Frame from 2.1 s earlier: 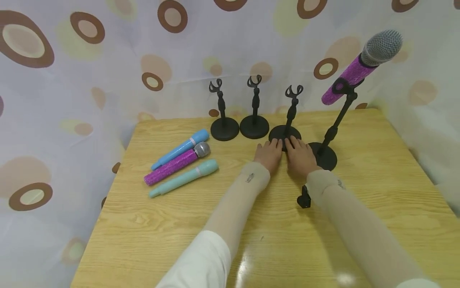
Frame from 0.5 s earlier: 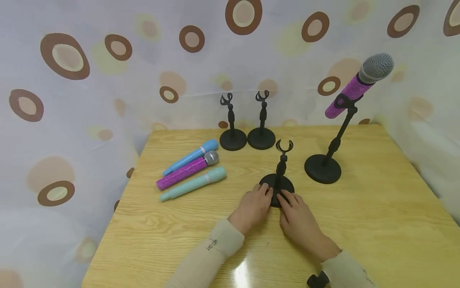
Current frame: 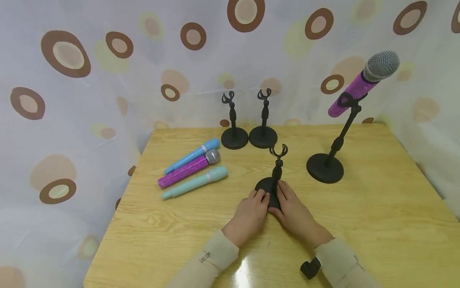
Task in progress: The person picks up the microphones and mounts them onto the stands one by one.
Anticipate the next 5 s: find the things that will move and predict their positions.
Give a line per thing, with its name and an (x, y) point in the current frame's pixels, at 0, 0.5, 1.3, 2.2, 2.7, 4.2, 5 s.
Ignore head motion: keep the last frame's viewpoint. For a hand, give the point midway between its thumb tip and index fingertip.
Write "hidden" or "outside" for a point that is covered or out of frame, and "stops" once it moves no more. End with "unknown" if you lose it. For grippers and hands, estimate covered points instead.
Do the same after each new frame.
mint green microphone: (196, 182) (196, 182) (196, 183) (215, 179) (243, 153) (284, 152) (286, 142)
left hand: (271, 199) (259, 193) (215, 175) (231, 171) (249, 150) (289, 147) (282, 147)

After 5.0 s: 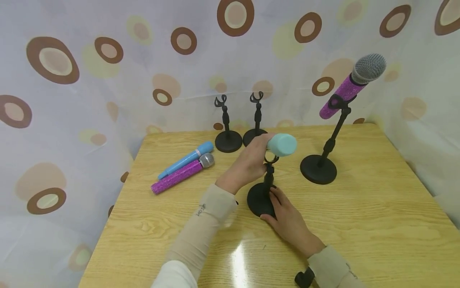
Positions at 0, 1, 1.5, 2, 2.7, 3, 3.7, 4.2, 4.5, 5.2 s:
mint green microphone: (278, 145) (274, 154) (274, 154) (274, 154) (274, 154) (274, 154) (274, 154) (274, 154) (274, 153) (276, 143)
left hand: (275, 149) (275, 153) (273, 174) (277, 174) (277, 175) (277, 175) (281, 175) (278, 174) (280, 173) (279, 164)

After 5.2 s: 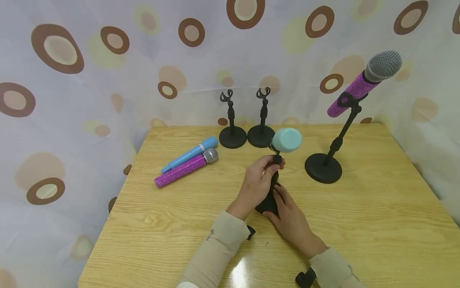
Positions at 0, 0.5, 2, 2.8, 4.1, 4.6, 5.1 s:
mint green microphone: (283, 141) (285, 133) (286, 124) (286, 128) stops
left hand: (285, 162) (286, 158) (287, 152) (286, 158) (286, 176) stops
right hand: (272, 198) (272, 198) (276, 176) (272, 172) (271, 184) stops

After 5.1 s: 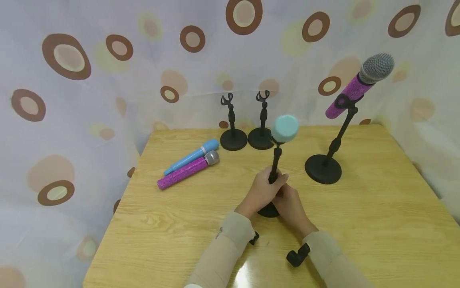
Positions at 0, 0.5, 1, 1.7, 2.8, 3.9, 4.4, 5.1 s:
black microphone stand: (273, 174) (272, 176) (272, 176) (277, 164) (284, 150) (292, 133) (295, 131) (296, 130)
mint green microphone: (282, 131) (281, 131) (282, 130) (288, 117) (297, 101) (307, 83) (310, 81) (312, 81)
left hand: (288, 177) (269, 196) (268, 199) (273, 186) (278, 173) (286, 158) (281, 153) (264, 148)
right hand: (272, 185) (273, 198) (275, 205) (277, 194) (284, 180) (288, 166) (291, 164) (269, 149)

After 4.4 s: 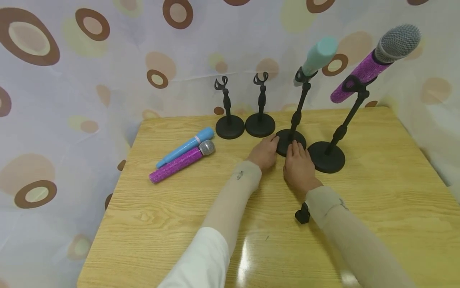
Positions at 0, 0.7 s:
left hand: (281, 142) (263, 136)
right hand: (292, 153) (268, 138)

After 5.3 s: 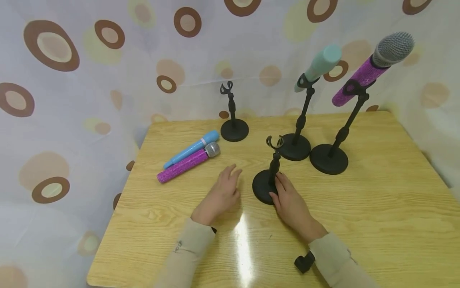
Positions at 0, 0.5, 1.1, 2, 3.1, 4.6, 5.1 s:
glittery purple microphone: (189, 162) (189, 163) (204, 170) (248, 134) (284, 136) (281, 130) (281, 129)
left hand: (243, 177) (204, 156) (218, 163) (256, 133) (286, 134) (280, 135) (280, 135)
right hand: (276, 184) (277, 185) (277, 185) (277, 186) (277, 186) (277, 185) (287, 140)

